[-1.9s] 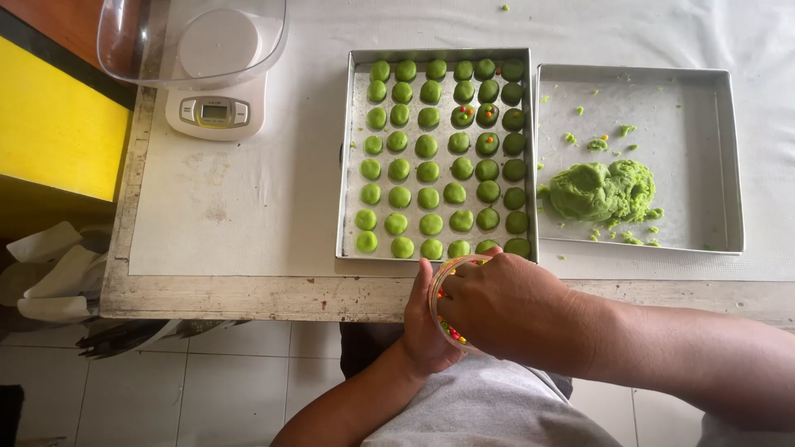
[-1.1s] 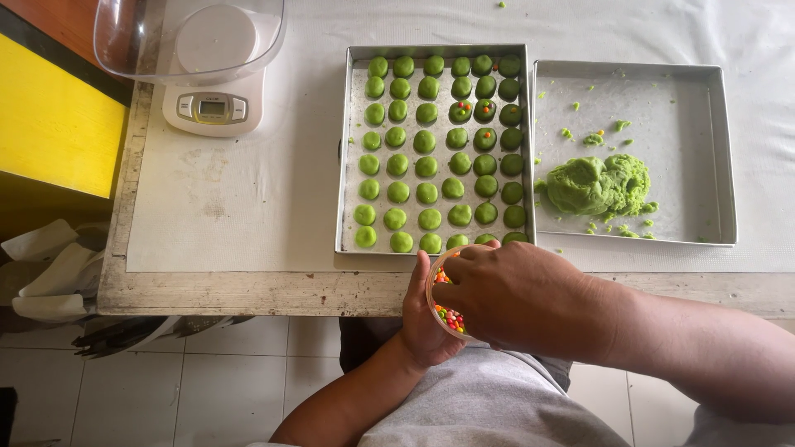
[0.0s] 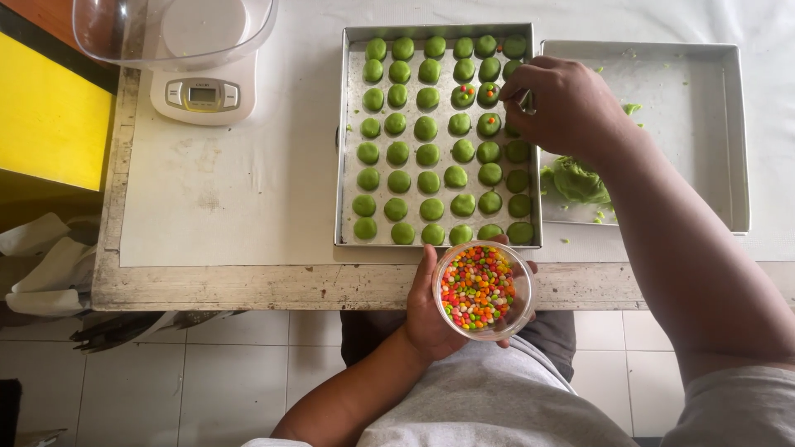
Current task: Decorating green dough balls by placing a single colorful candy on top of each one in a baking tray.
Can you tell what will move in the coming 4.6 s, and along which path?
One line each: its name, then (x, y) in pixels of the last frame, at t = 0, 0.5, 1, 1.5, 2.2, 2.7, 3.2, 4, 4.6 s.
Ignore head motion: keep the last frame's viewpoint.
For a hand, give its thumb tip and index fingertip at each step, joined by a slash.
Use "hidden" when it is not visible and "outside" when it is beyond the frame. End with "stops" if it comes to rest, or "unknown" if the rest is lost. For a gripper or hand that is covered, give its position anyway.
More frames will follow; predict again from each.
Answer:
right hand: (513, 103)/(503, 98) (505, 107)/(494, 102) (500, 122)/(498, 119) (502, 109)/(494, 109) (506, 121)/(499, 115) (507, 126)/(498, 116) (509, 110)/(507, 107) (512, 117)/(507, 115) (510, 113)/(505, 107)

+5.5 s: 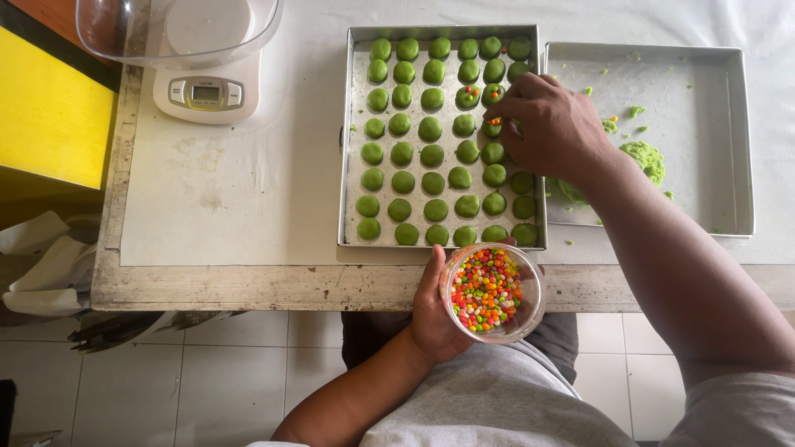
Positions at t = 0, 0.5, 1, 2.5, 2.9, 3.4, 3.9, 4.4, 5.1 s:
clear plastic jar of colorful candies: (491, 293) (492, 295) (373, 237) (428, 268) (405, 308) (455, 304) (463, 290) (450, 289) (454, 298)
left hand: (437, 246)/(512, 245) (439, 246)/(514, 244) (320, 218)/(399, 174) (380, 205)/(397, 206) (440, 299)/(426, 319) (430, 341)/(440, 348) (455, 300)/(450, 317) (505, 155)/(507, 148) (468, 123)/(468, 121)
right hand: (501, 121)/(488, 114) (514, 120)/(493, 106) (497, 247)/(495, 243) (494, 222)/(418, 195) (422, 253)/(370, 259) (453, 237)/(389, 279) (476, 222)/(429, 266) (473, 216)/(396, 257) (477, 227)/(399, 262)

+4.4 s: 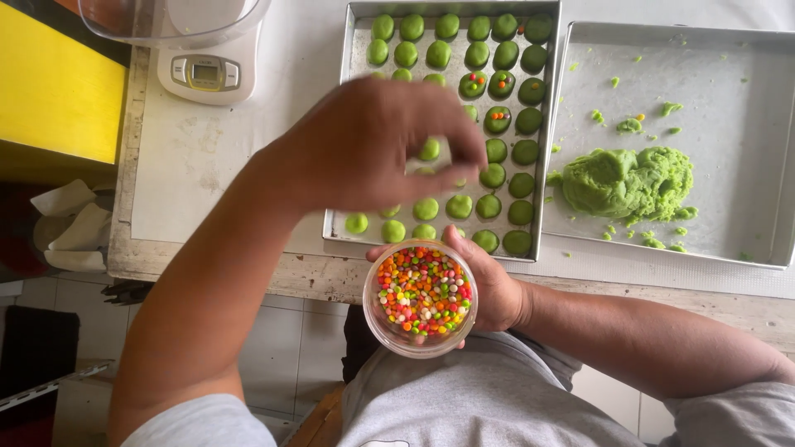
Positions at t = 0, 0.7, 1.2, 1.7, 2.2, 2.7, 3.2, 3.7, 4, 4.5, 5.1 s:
left hand: (471, 172)/(470, 167) (467, 114)/(468, 113) (467, 108)/(469, 108) (446, 94)/(444, 94) (419, 117)/(421, 116) (428, 120)/(426, 112) (424, 112)/(432, 80) (408, 366)/(424, 372) (422, 345)/(427, 354) (416, 342)/(429, 348) (417, 332)/(423, 345)
right hand: (450, 225)/(373, 258) (448, 239)/(372, 265) (447, 242)/(371, 267) (447, 242)/(370, 267) (445, 241)/(370, 266) (445, 242)/(370, 268) (445, 237)/(370, 265) (439, 244)/(370, 273) (438, 243)/(371, 275) (442, 239)/(373, 272) (441, 237)/(372, 268)

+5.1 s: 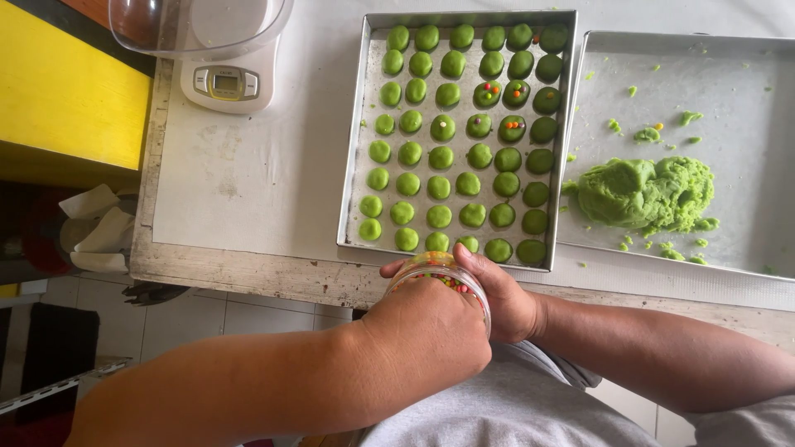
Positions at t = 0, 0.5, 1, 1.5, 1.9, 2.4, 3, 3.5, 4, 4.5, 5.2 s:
left hand: (429, 340)/(435, 353) (411, 335)/(428, 347) (451, 89)/(452, 83) (451, 93)/(450, 86) (445, 276)/(466, 287) (426, 342)/(439, 350) (418, 338)/(436, 347) (477, 129)/(487, 121) (451, 60)/(464, 35) (456, 64)/(469, 39) (448, 64)/(465, 50)
right hand: (455, 246)/(385, 276) (456, 243)/(385, 274) (464, 238)/(392, 267) (463, 243)/(390, 270) (466, 241)/(411, 269) (464, 242)/(391, 274) (462, 241)/(391, 269) (465, 242)/(391, 269) stops

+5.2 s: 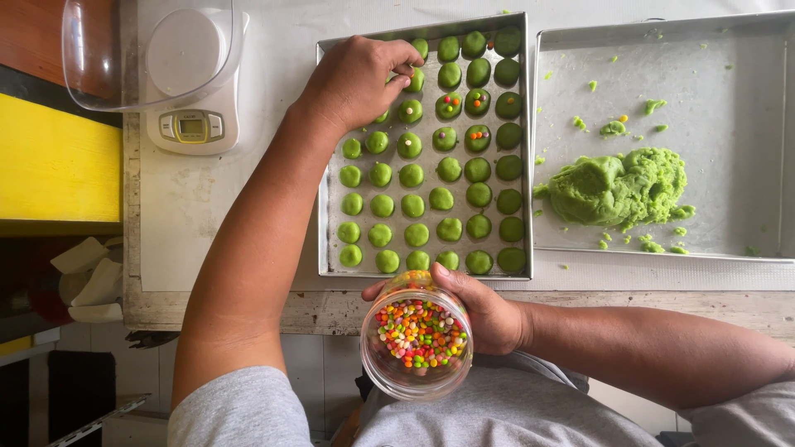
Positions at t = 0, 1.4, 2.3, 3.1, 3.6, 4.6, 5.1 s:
left hand: (403, 80)/(417, 64) (430, 346)/(428, 352) (381, 63)/(376, 69) (412, 47)/(413, 51) (397, 323)/(403, 328) (424, 340)/(420, 354) (404, 344)/(402, 355)
right hand: (435, 267)/(368, 297) (426, 262)/(363, 293) (433, 261)/(368, 291) (437, 257)/(370, 285) (432, 254)/(382, 296) (425, 266)/(363, 298) (432, 263)/(388, 310)

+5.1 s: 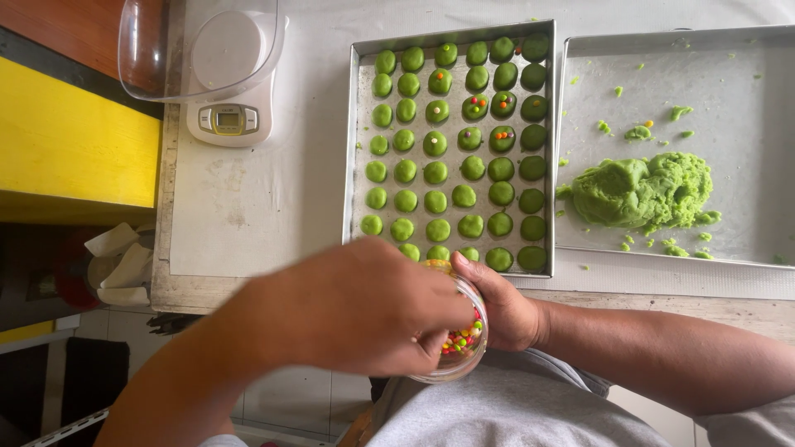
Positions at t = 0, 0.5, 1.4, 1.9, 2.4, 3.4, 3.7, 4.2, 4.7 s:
clear plastic jar of colorful candies: (435, 324) (437, 321) (435, 319) (434, 310) (436, 310) (433, 309) (437, 304) (437, 300) (438, 308)
left hand: (431, 324)/(429, 334) (388, 78)/(393, 79) (395, 75)/(400, 67) (414, 352)/(423, 362) (443, 344)/(443, 349) (442, 339)/(439, 350) (426, 336)/(431, 347) (457, 334)/(439, 335) (456, 331)/(416, 321)
right hand: (455, 257)/(410, 302) (458, 253)/(391, 279) (456, 250)/(391, 277) (455, 246)/(391, 281) (454, 251)/(391, 281) (453, 252)/(389, 281) (460, 243)/(393, 276) (461, 239)/(393, 273) (464, 241)/(421, 304)

